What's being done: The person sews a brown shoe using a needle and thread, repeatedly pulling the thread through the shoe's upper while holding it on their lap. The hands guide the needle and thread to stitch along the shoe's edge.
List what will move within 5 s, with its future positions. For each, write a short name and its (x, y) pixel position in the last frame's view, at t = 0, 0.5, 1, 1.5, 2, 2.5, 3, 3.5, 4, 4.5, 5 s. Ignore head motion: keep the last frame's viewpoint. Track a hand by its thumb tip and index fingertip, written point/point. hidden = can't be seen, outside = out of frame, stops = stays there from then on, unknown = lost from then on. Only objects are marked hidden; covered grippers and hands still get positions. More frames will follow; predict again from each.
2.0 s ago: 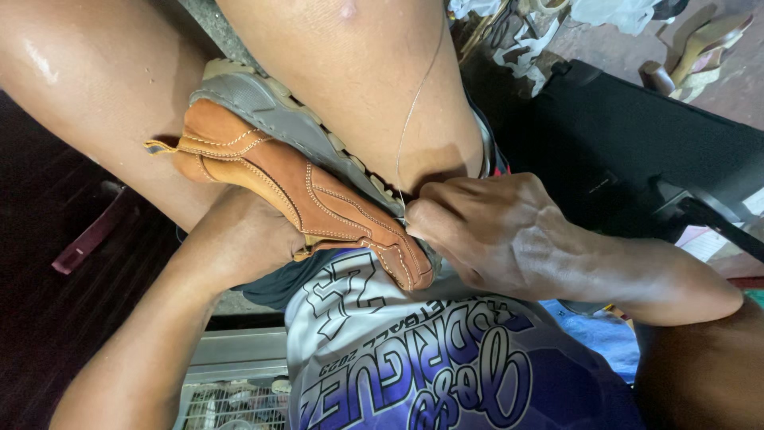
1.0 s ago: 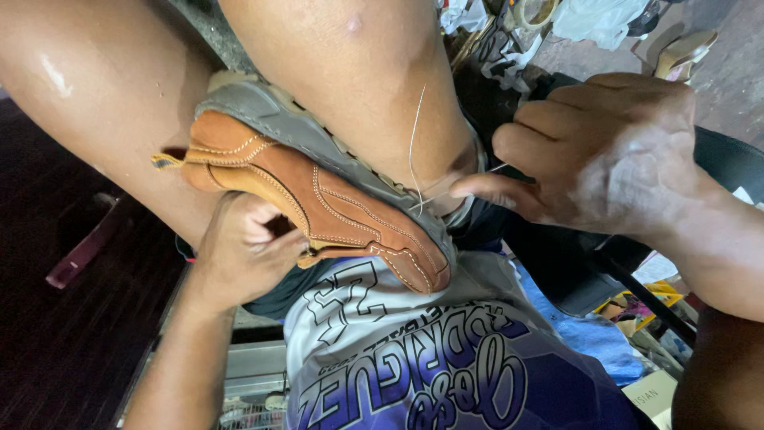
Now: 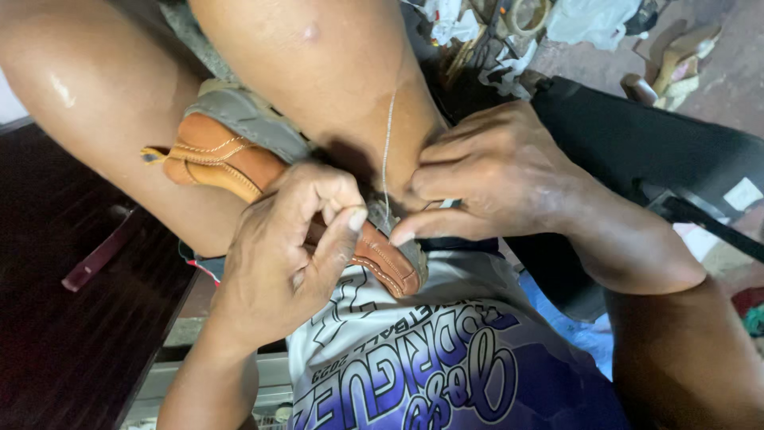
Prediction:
brown leather shoe with gray sole: (292, 177) (282, 168) (278, 177) (272, 182) (278, 180) (278, 184) (289, 180) (280, 181) (296, 191) stops
stitching awl needle: (444, 204) (447, 197) (463, 218) (442, 98) (403, 241) (417, 211) (415, 211) (404, 211) (443, 233) (419, 217) (435, 177)
thin white thread: (386, 167) (386, 161) (395, 144) (388, 143) (360, 196) (389, 212) (213, 241) (396, 149) (411, 170) (385, 189) (358, 172)
left hand: (359, 214)/(352, 203) (374, 213)/(365, 200) (365, 236)/(374, 149) (400, 278)/(348, 125) (402, 264)/(368, 128) (269, 235)/(267, 218) (112, 247)/(80, 300) (219, 224)/(206, 210) (285, 228)/(288, 224) (271, 236)/(253, 241) (298, 229)/(306, 206)
right hand: (401, 251)/(434, 195) (397, 247)/(422, 200) (444, 243)/(446, 228) (445, 142)/(442, 135) (425, 229)/(400, 201) (382, 279)/(373, 187) (375, 248)/(374, 190) (364, 265)/(355, 184) (428, 270)/(416, 192) (422, 222)/(426, 210) (404, 202)/(416, 213)

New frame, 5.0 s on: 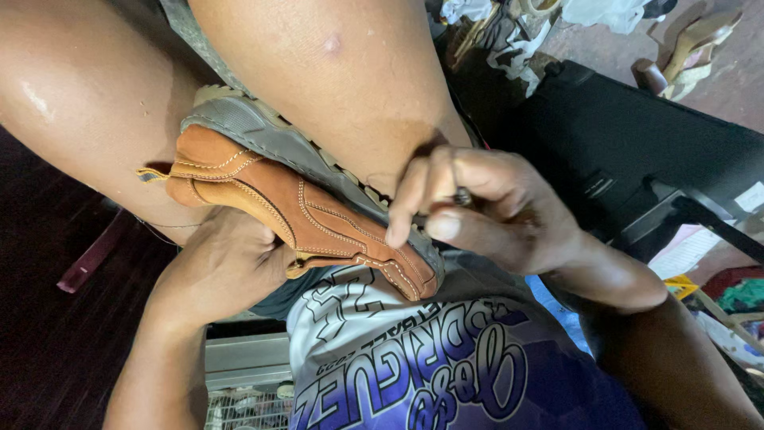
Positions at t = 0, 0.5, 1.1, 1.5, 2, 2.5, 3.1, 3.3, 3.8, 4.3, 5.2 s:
brown leather shoe with gray sole: (301, 191) (281, 187) (267, 192) (264, 183) (260, 181) (258, 187) (266, 181) (271, 182) (271, 188) (283, 178) (294, 181)
stitching awl needle: (461, 197) (369, 201) (437, 230) (477, 246) (405, 223) (362, 231) (364, 221) (365, 223) (369, 228) (375, 217) (380, 221)
thin white thread: (380, 191) (117, 235) (100, 273) (420, 181) (389, 165) (389, 165) (389, 165) (389, 165) (351, 184) (236, 254) (410, 172)
left hand: (307, 236)/(313, 211) (310, 237)/(314, 218) (318, 240)/(318, 219) (312, 236)/(309, 214) (308, 239)/(305, 218) (306, 242)/(312, 224) (317, 237)/(316, 219) (322, 235)/(320, 221) (196, 251)/(208, 254) (257, 259)/(242, 237) (303, 226)/(314, 205)
right hand: (428, 224)/(439, 234) (324, 212)/(358, 221) (427, 178)/(403, 194) (443, 213)/(417, 205) (391, 237)/(376, 200) (416, 240)/(375, 220) (409, 249)/(382, 215) (395, 257)/(380, 221) (379, 234)/(392, 224) (387, 222)/(401, 217) (391, 229)/(404, 220)

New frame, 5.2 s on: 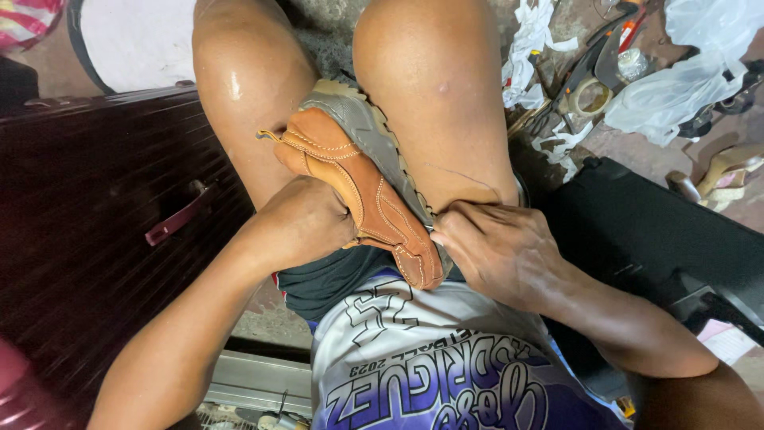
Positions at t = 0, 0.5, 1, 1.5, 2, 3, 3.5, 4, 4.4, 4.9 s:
brown leather shoe with gray sole: (364, 182) (365, 194) (372, 195) (371, 186) (365, 176) (399, 201) (349, 201) (376, 179) stops
stitching awl needle: (431, 228) (437, 230) (443, 232) (520, 202) (497, 213) hidden hidden (472, 242) (461, 236) (466, 237)
thin white thread: (477, 182) (469, 188) (485, 178) (467, 215) (489, 218) (454, 218) (437, 219) (464, 161) (301, 205) (461, 165)
left hand: (362, 220)/(374, 206) (346, 229)/(351, 218) (357, 229)/(364, 213) (331, 200)/(327, 196) (449, 236)/(451, 218) (518, 306)/(485, 169) (454, 283)/(440, 173) (356, 222)/(361, 202) (255, 191)/(223, 235) (350, 206)/(350, 189)
right hand: (439, 237)/(452, 232) (453, 255)/(445, 240) (447, 254)/(483, 236) (498, 208)/(559, 207) (474, 232)/(532, 227) (524, 161)/(517, 149) (484, 249)/(476, 218) (437, 283)/(447, 213) (422, 249)/(434, 205) (443, 272)/(454, 181)

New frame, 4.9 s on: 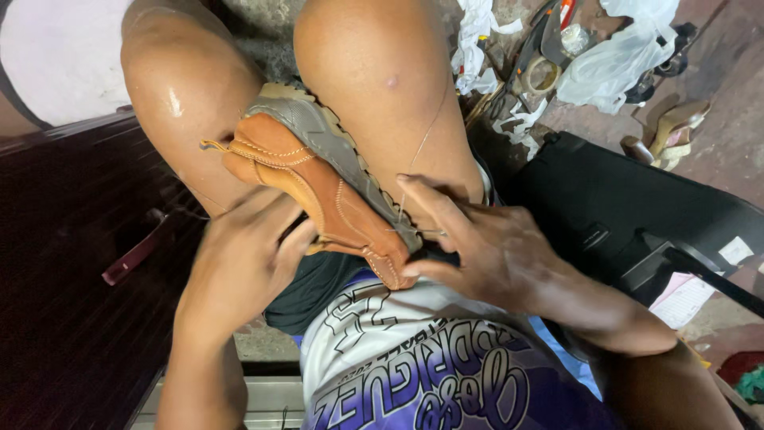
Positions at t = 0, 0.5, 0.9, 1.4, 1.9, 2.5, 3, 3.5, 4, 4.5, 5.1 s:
brown leather shoe with gray sole: (328, 182) (324, 179) (327, 180) (341, 195) (326, 190) (317, 180) (318, 179) (316, 176) (306, 180) (328, 180) (327, 178)
stitching awl needle: (432, 232) (428, 226) (439, 226) (457, 224) (400, 218) (398, 219) (397, 220) (391, 220) (384, 219) (396, 216) (397, 216)
thin white thread: (414, 161) (389, 132) (396, 195) hidden hidden (406, 170) (413, 164) (413, 164) (264, 228) (306, 237) (409, 164)
left hand: (308, 220)/(305, 201) (305, 226)/(281, 225) (321, 228)/(308, 222) (340, 235)/(335, 227) (340, 240)/(339, 230) (348, 229)/(345, 212) (354, 229)/(345, 219) (362, 227)/(342, 231) (231, 223)/(236, 231) (287, 243)/(270, 228) (323, 223)/(325, 214)
right hand: (415, 270)/(412, 177) (418, 246)/(427, 212) (411, 251)/(404, 191) (428, 232)/(437, 238) (368, 212)/(383, 220) (453, 201)/(431, 195) (438, 225)/(410, 210) (419, 238)/(396, 215) (400, 221)/(411, 219) (408, 222)/(415, 215) (406, 220)/(416, 215)

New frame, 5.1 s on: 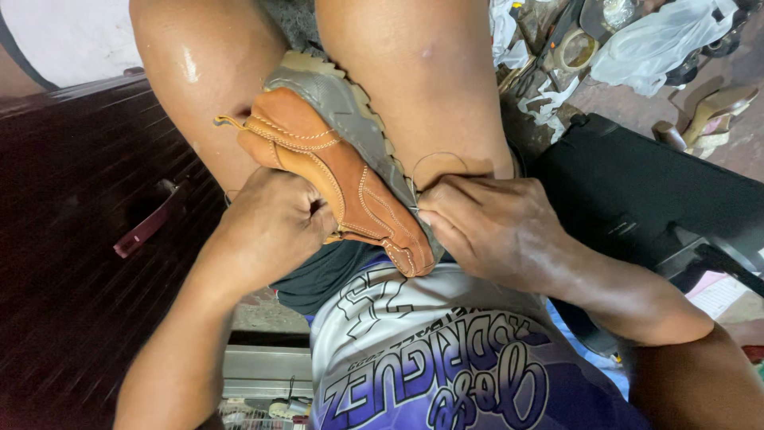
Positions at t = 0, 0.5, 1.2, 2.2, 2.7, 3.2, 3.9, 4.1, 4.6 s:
stitching awl needle: (415, 209) (428, 205) (446, 198) (431, 221) (457, 236) (457, 231) (457, 226) (449, 220) (438, 221)
thin white thread: (430, 155) (422, 159) (425, 166) (406, 206) (434, 223) (439, 114) (429, 129) (424, 126) (233, 193)
left hand: (337, 211)/(338, 202) (340, 218)/(347, 201) (342, 207)/(338, 203) (380, 218)/(381, 197) (426, 252)/(448, 154) (441, 261)/(403, 132) (333, 216)/(318, 210) (324, 223)/(299, 227) (167, 225)/(163, 226)
right hand: (425, 214)/(435, 209) (428, 227)/(428, 211) (430, 211)/(493, 194) (423, 249)/(420, 181) (460, 242)/(466, 235) (580, 142)/(572, 101) (412, 272)/(421, 193) (398, 252)/(409, 187) (392, 248)/(406, 182)

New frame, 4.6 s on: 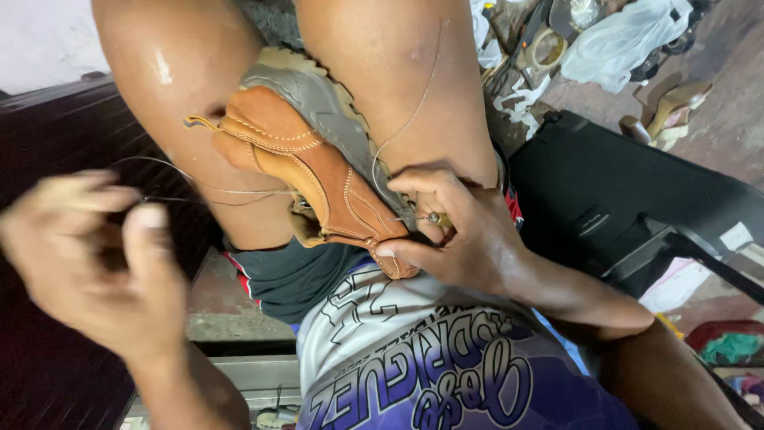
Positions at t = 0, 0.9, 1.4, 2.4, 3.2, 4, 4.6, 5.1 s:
stitching awl needle: (433, 219) (422, 209) (490, 177) hidden (403, 209) (567, 111) (407, 207) (406, 206)
thin white thread: (221, 197) (399, 180) (402, 182) (443, 168) (412, 169) (473, 168) (482, 154) (482, 154)
left hand: (151, 233)/(146, 235) (314, 215)/(274, 222) (326, 222)/(325, 204) (362, 225)/(339, 219) (362, 219)/(356, 206) stops
right hand: (387, 248)/(400, 180) (446, 201)/(448, 198) (463, 194)/(474, 211) (519, 149)/(490, 143) (452, 216)/(425, 207) (508, 147)/(493, 155) (439, 215)/(422, 195) (441, 219)/(420, 195)

